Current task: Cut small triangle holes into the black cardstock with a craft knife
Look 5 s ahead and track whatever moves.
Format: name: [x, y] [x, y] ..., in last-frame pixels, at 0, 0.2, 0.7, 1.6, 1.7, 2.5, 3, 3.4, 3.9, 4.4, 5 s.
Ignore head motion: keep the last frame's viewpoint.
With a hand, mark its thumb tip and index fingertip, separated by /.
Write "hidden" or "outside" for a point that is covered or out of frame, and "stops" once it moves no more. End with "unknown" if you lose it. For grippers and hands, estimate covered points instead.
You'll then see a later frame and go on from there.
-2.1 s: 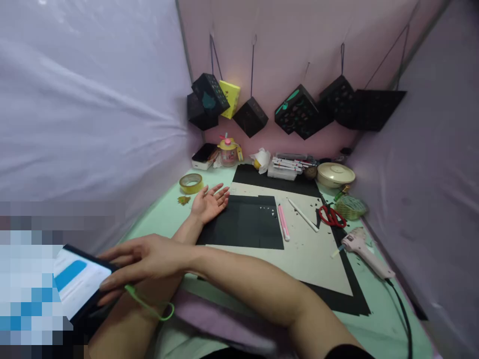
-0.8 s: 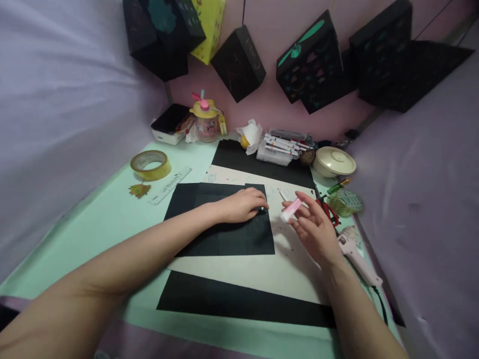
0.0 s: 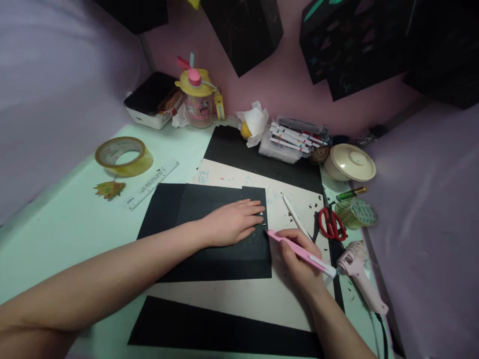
black cardstock with small triangle holes: [204, 233] [202, 250] [204, 254] stops
left hand: [256, 234]/[269, 227] [254, 240]/[264, 226] [251, 243]/[261, 224] [252, 242]/[261, 225] [252, 242]/[262, 225] [252, 242]/[261, 225] [252, 242]/[261, 225] [251, 242]/[261, 225] [251, 242]/[261, 225] [251, 242]/[261, 225] [257, 237]/[268, 224]

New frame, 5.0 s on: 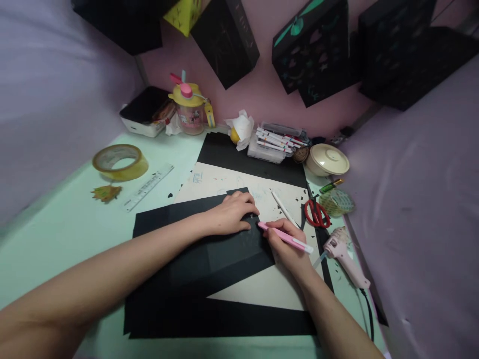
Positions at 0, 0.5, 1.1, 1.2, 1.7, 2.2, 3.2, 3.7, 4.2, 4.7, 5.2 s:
left hand: [250, 228]/[260, 215] [250, 227]/[259, 218] [251, 227]/[259, 219] [251, 227]/[259, 220] [254, 218]/[253, 220] stops

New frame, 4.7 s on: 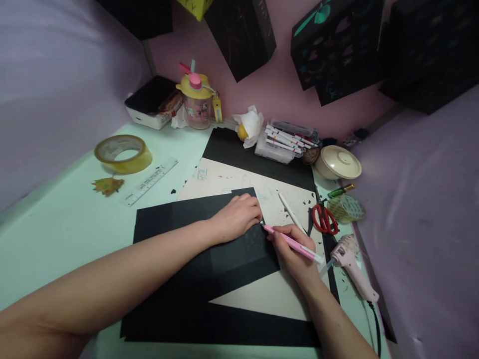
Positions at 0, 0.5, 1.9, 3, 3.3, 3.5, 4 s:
pink craft knife: [293, 244] [297, 245] [292, 242] [309, 244] [298, 243] [292, 244] [290, 253]
black cardstock with small triangle holes: [204, 249] [204, 249] [204, 249] [204, 241] [198, 233] [194, 231] [194, 231]
left hand: [260, 221]/[258, 223] [260, 220]/[258, 223] [258, 217]/[257, 220] [257, 260]/[256, 216] [251, 261]/[257, 216] stops
right hand: [275, 234]/[273, 233] [277, 234]/[275, 234] [275, 232]/[272, 229] [295, 232]/[293, 221] [283, 231]/[278, 234] [277, 234]/[274, 232] [272, 240]/[271, 238]

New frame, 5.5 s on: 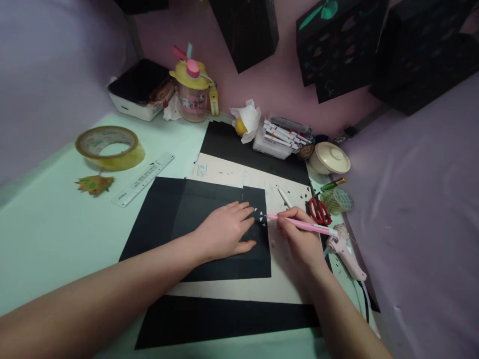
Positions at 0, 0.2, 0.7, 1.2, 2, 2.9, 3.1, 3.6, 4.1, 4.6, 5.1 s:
pink craft knife: [302, 224] [291, 232] [289, 234] [290, 233] stops
right hand: [278, 218]/[278, 223] [271, 223]/[272, 227] [268, 225]/[268, 227] [268, 226]/[268, 227] [268, 224]/[269, 226] [270, 223]/[271, 226] [269, 224]/[270, 227] [269, 223]/[270, 227] stops

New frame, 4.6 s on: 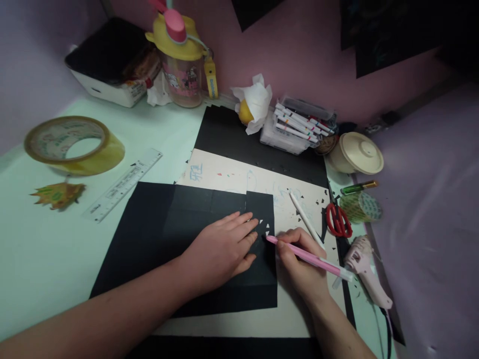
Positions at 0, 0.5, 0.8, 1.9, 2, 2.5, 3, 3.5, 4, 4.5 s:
pink craft knife: [310, 257] [309, 257] [315, 249] [308, 261] [306, 261] [304, 260] [304, 261] [289, 273] [292, 276] [298, 274]
black cardstock with small triangle holes: [191, 248] [191, 248] [191, 248] [203, 277] stops
left hand: [254, 254]/[257, 237] [254, 254]/[257, 236] [254, 254]/[257, 236] [260, 253]/[264, 232] stops
right hand: [280, 242]/[281, 248] [281, 242]/[284, 248] [292, 238]/[292, 230] [284, 240]/[281, 232] [283, 241]/[279, 234] [280, 239]/[275, 235] [280, 239]/[275, 235] [274, 244]/[269, 242] [275, 246]/[271, 245] [277, 246]/[273, 240]

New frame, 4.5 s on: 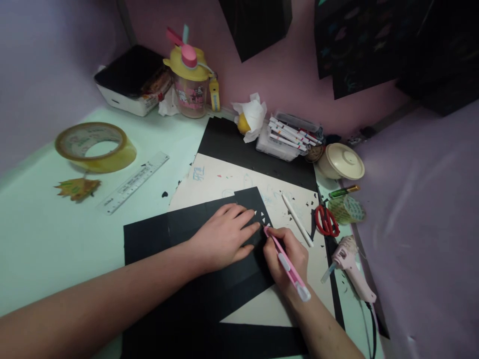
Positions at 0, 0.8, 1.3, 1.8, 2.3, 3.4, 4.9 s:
pink craft knife: [287, 263] [284, 260] [285, 263] [284, 259] [285, 259] [295, 247] [289, 256]

